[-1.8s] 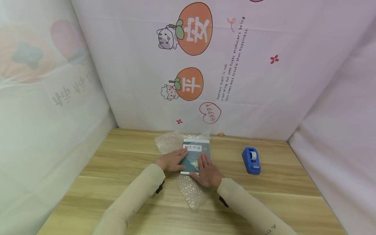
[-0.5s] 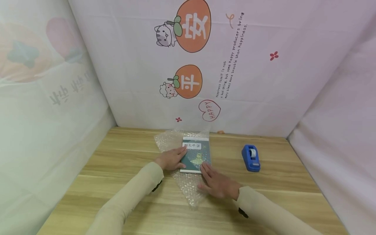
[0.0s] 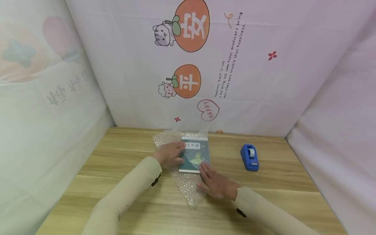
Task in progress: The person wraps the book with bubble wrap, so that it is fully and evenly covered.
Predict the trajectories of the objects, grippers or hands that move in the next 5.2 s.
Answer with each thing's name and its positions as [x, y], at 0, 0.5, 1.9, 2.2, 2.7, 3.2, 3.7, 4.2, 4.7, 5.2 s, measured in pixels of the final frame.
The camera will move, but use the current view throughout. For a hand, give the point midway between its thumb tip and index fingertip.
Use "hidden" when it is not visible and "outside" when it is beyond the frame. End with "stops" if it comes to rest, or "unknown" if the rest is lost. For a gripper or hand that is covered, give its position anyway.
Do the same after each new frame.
left hand: [188, 152] [171, 133] [161, 139] [165, 142] [171, 146] [175, 148] [178, 146] [183, 147] [190, 150] [193, 153]

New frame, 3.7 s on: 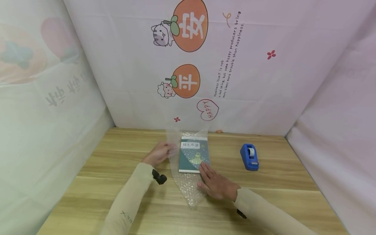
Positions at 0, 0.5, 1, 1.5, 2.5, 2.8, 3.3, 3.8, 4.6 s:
left hand: [178, 146] [183, 147] [190, 149] [193, 153] [190, 154] [191, 153] [194, 153] stops

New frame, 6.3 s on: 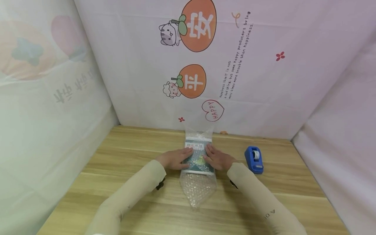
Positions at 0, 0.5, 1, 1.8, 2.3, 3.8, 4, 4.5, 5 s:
clear bubble wrap sheet: [198, 164] [198, 164] [198, 164] [198, 162] [199, 158] [199, 153] stops
left hand: [195, 159] [191, 172] [200, 195] [201, 195] [200, 178] [203, 152] stops

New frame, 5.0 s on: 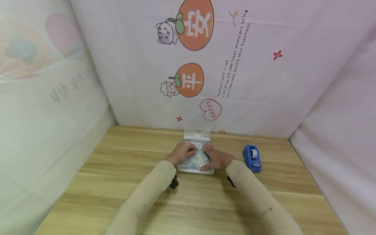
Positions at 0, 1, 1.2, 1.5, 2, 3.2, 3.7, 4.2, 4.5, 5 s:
left hand: [200, 152] [201, 172] unknown
right hand: [205, 156] [206, 157] [206, 157] [205, 157] [205, 157] [207, 146] [210, 136] [216, 128] [217, 128] [212, 128]

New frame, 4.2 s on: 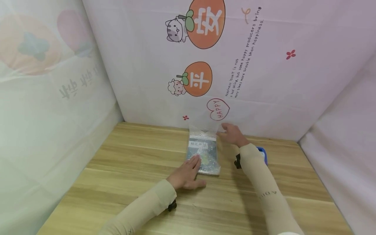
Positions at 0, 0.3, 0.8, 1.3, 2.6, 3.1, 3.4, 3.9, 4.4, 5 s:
right hand: [223, 129] [224, 128] [219, 128] [218, 125] [206, 131] [207, 144] [207, 148] [206, 152] [207, 154] [207, 158]

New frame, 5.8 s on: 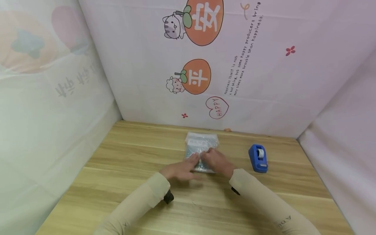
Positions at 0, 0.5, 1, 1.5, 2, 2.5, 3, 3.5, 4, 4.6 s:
left hand: [205, 165] [200, 155] [202, 153] [202, 156] stops
right hand: [206, 161] [202, 165] [204, 164] [206, 164] [210, 164] [210, 163] [209, 163] [217, 156] [244, 150] [268, 157]

